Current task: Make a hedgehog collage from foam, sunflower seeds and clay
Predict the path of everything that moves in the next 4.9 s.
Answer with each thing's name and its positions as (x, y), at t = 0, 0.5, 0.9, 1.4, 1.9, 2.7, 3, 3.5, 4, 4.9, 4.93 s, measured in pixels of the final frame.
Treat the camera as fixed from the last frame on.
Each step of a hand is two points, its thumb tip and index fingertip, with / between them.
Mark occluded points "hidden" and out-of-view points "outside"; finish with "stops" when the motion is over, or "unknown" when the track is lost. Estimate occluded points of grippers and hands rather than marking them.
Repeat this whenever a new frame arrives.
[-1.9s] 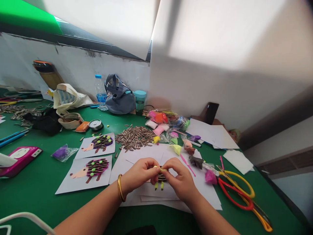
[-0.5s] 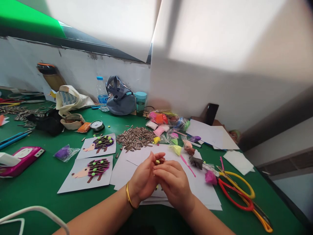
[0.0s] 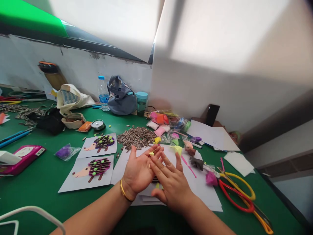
yellow-green clay lump: (152, 154) (156, 157) (158, 159) (142, 149) (142, 150) stops
left hand: (138, 145)/(156, 145) (140, 147)/(160, 148) (144, 147)/(163, 150) (129, 141)/(146, 140) (129, 141)/(146, 140) (130, 142)/(146, 141) stops
right hand: (148, 202)/(147, 166) (147, 199)/(143, 171) (158, 177)/(152, 177) (170, 168)/(166, 166) (162, 177)/(162, 177) (161, 179)/(161, 176) (162, 176)/(161, 176) stops

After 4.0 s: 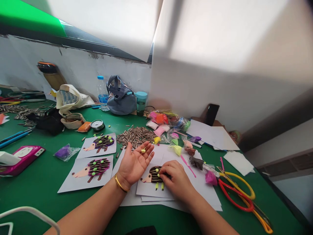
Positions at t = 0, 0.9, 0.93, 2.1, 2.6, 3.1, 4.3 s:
left hand: (131, 142)/(147, 142) (132, 143)/(147, 142) (132, 143)/(147, 142) (150, 172)/(153, 173) (150, 175)/(155, 176) (153, 170)/(154, 172) (154, 174)/(157, 175)

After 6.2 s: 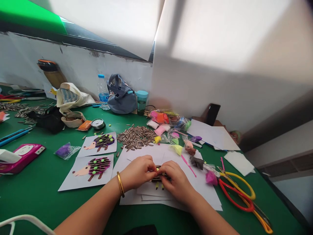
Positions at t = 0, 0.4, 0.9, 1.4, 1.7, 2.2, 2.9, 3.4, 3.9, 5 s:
left hand: (156, 173)/(156, 176) (152, 160)/(153, 164) (153, 159)/(153, 163) (153, 161)/(154, 163) (153, 163)/(154, 164) (153, 162)/(154, 164) (151, 173)/(149, 170) (152, 173)/(150, 171) (152, 173)/(150, 171) (152, 163)/(152, 162)
right hand: (162, 176)/(159, 175) (159, 175)/(155, 175) (158, 173)/(156, 174) (168, 168)/(162, 166) (167, 179)/(164, 175) (165, 176)/(163, 175) (161, 175)/(159, 175) stops

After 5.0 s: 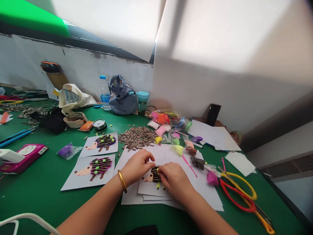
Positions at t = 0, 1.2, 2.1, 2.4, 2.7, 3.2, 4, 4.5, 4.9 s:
left hand: (153, 163)/(154, 162) (153, 172)/(152, 170) (149, 155)/(155, 154) stops
right hand: (162, 173)/(160, 174) (164, 175)/(159, 176) (163, 175)/(159, 175) (163, 176)/(159, 177) (162, 175)/(159, 177) (163, 174)/(159, 176) (168, 171)/(163, 170) (207, 120)/(213, 120) (203, 116)/(216, 117)

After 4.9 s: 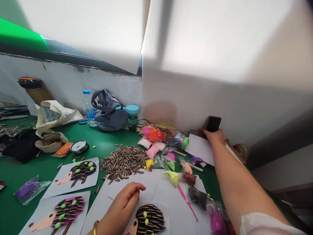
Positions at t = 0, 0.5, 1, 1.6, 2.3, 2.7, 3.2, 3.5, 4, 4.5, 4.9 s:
yellow-green clay lump: hidden hidden hidden hidden (147, 221) (144, 213) (146, 214) (150, 207) (152, 211) hidden hidden
tiny yellow-green clay ball: hidden hidden hidden hidden hidden (165, 211) (162, 218) (159, 209) (163, 204) (167, 200) (168, 206)
left hand: (138, 192)/(145, 190) (140, 190)/(143, 186) (152, 214)/(154, 195) (155, 218)/(154, 233) (157, 223)/(153, 229) (151, 215)/(152, 216) (154, 218)/(154, 215) (152, 212)/(157, 206) (152, 213)/(158, 209) (137, 193)/(143, 187) (138, 193)/(142, 188)
right hand: (202, 130)/(217, 131) (200, 134)/(209, 128) (149, 232)/(144, 216) (151, 225)/(148, 218) (158, 226)/(156, 228) (167, 213)/(162, 210) (160, 218)/(162, 219) (162, 212)/(155, 206) (161, 217)/(156, 210) (169, 203)/(165, 197) (171, 208)/(166, 205)

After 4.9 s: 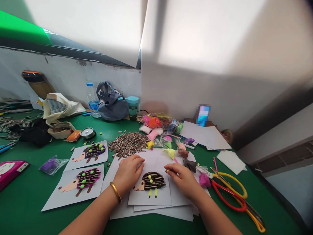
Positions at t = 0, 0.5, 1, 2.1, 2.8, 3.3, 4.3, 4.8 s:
tiny yellow-green clay ball: (166, 170) (167, 171) (167, 172) (165, 176) stops
right hand: (168, 171)/(164, 170) (167, 173)/(161, 169) (167, 173)/(163, 171) (167, 177)/(165, 176) (165, 178)/(164, 177) (164, 179)/(162, 175) (165, 172)/(164, 176) (167, 169)/(163, 166)

